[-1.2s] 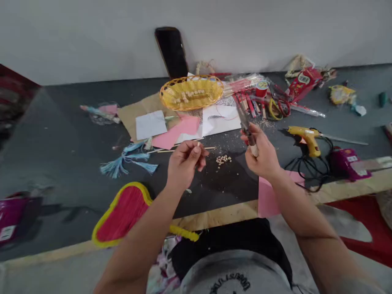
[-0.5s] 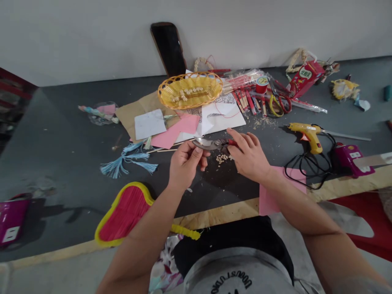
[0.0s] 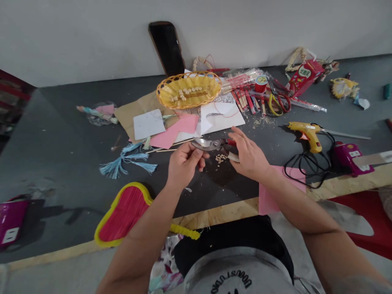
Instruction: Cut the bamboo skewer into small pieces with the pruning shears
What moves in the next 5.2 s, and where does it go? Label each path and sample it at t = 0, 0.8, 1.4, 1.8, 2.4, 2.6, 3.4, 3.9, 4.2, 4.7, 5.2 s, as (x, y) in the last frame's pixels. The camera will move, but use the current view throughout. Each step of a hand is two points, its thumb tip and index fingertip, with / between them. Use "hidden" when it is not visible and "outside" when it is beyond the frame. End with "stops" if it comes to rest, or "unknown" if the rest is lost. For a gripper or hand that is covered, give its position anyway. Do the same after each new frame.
left hand: (205, 147)/(203, 153) (208, 149)/(205, 153) (208, 156)/(203, 158) (205, 158)/(204, 160) (209, 156)/(204, 159) (209, 154)/(205, 158) (212, 148)/(208, 150) (209, 150)/(205, 157) (210, 151)/(206, 156) (209, 151)/(205, 156) (209, 147)/(204, 151)
right hand: (232, 155)/(226, 138) (233, 153)/(225, 136) (233, 157)/(224, 140) (234, 159)/(221, 137) (233, 157)/(222, 138) (234, 156)/(223, 139) (234, 153)/(227, 141) (234, 156)/(228, 151) (232, 156)/(226, 148) (234, 157)/(224, 143) (233, 154)/(228, 150)

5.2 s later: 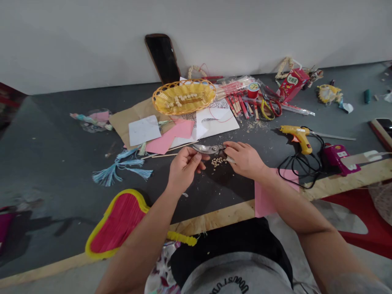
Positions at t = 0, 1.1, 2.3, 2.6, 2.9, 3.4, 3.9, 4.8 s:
left hand: (205, 152)/(200, 155) (207, 157)/(203, 160) (207, 156)/(203, 159) (205, 156)/(203, 161) (205, 157)/(203, 163) (203, 153)/(201, 159) stops
right hand: (229, 157)/(224, 154) (230, 160)/(223, 154) (227, 160)/(218, 143) (229, 162)/(217, 145) (230, 164)/(217, 146) (229, 159)/(219, 142) (229, 161)/(218, 144) (229, 160)/(219, 141)

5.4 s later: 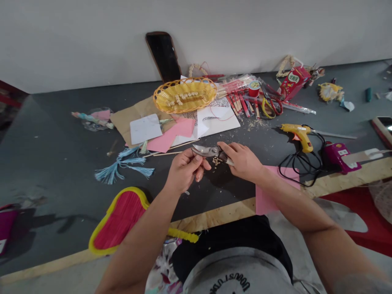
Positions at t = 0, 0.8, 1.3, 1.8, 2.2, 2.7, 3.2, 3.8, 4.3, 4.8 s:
pruning shears with red and white handles: (219, 152) (221, 150) (219, 153) (221, 154) (221, 152) (220, 152) (224, 146) (241, 135) (250, 145) (250, 145)
left hand: (207, 155)/(206, 158) (206, 152)/(204, 156) (207, 156)/(203, 160) (209, 158)/(206, 160) (208, 156)/(204, 161) (208, 156)/(205, 160) (203, 152)/(200, 157) (202, 148)/(199, 152) (199, 148)/(199, 153) (203, 155)/(204, 157)
right hand: (230, 161)/(218, 143) (229, 158)/(220, 140) (229, 160)/(218, 144) (229, 160)/(219, 146) (226, 159)/(219, 140) (230, 160)/(219, 144) (230, 153)/(224, 137) (241, 137)/(236, 131) (224, 133)/(223, 135) (225, 146)/(222, 148)

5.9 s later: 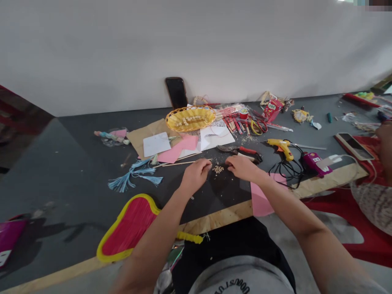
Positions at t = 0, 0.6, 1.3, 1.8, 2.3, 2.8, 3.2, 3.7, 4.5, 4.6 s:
pruning shears with red and white handles: (240, 152) (240, 152) (238, 151) (237, 151) (239, 134) (223, 151) (221, 152) stops
left hand: (209, 166)/(212, 167) (204, 162)/(206, 161) (208, 160)/(207, 160) (206, 159)/(206, 154) (208, 158)/(206, 160) (207, 156)/(205, 158) (207, 156)/(204, 162) stops
right hand: (228, 166)/(225, 166) (226, 171)/(224, 171) (239, 158)/(239, 157) (240, 156)/(240, 154) (237, 149)/(243, 147) (234, 162)/(228, 160) (233, 166)/(224, 160) (231, 164)/(223, 158) stops

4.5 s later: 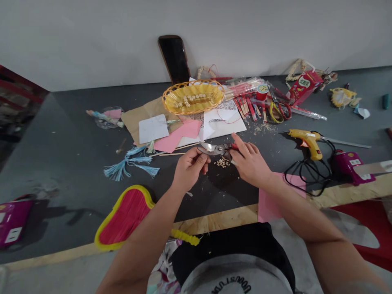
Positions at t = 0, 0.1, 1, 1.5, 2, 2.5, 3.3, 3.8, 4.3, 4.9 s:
right hand: (236, 160)/(229, 153) (236, 160)/(229, 154) (238, 159)/(229, 142) (241, 162)/(227, 143) (240, 164)/(225, 147) (241, 163)/(226, 144) (240, 160)/(227, 144) (240, 160)/(232, 156) (238, 162)/(230, 154) (239, 162)/(227, 143)

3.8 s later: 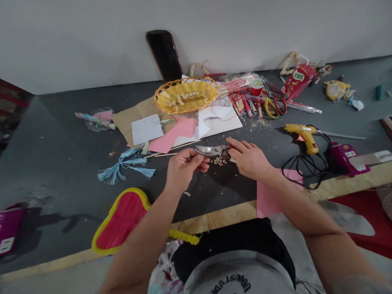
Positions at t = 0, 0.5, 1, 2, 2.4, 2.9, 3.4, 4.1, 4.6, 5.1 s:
pruning shears with red and white handles: (222, 150) (222, 151) (222, 153) (221, 155) (222, 155) (223, 156) (245, 129) (244, 124) (257, 136) (257, 136)
short bamboo skewer piece: hidden hidden hidden hidden hidden hidden (190, 145) (199, 147) (200, 148) (204, 150)
left hand: (206, 154)/(203, 157) (210, 155)/(205, 158) (210, 157)/(206, 161) (208, 156)/(206, 163) (208, 157)/(208, 163) (208, 157)/(209, 164) (195, 145)/(194, 149) (203, 150)/(200, 149) (202, 151)/(202, 149) (205, 153)/(205, 151)
right hand: (237, 157)/(228, 154) (235, 159)/(226, 152) (235, 159)/(223, 141) (238, 163)/(221, 145) (238, 165)/(221, 146) (237, 165)/(220, 147) (244, 141)/(246, 123) (243, 125)/(237, 119) (229, 127)/(229, 128) (230, 154)/(220, 156)

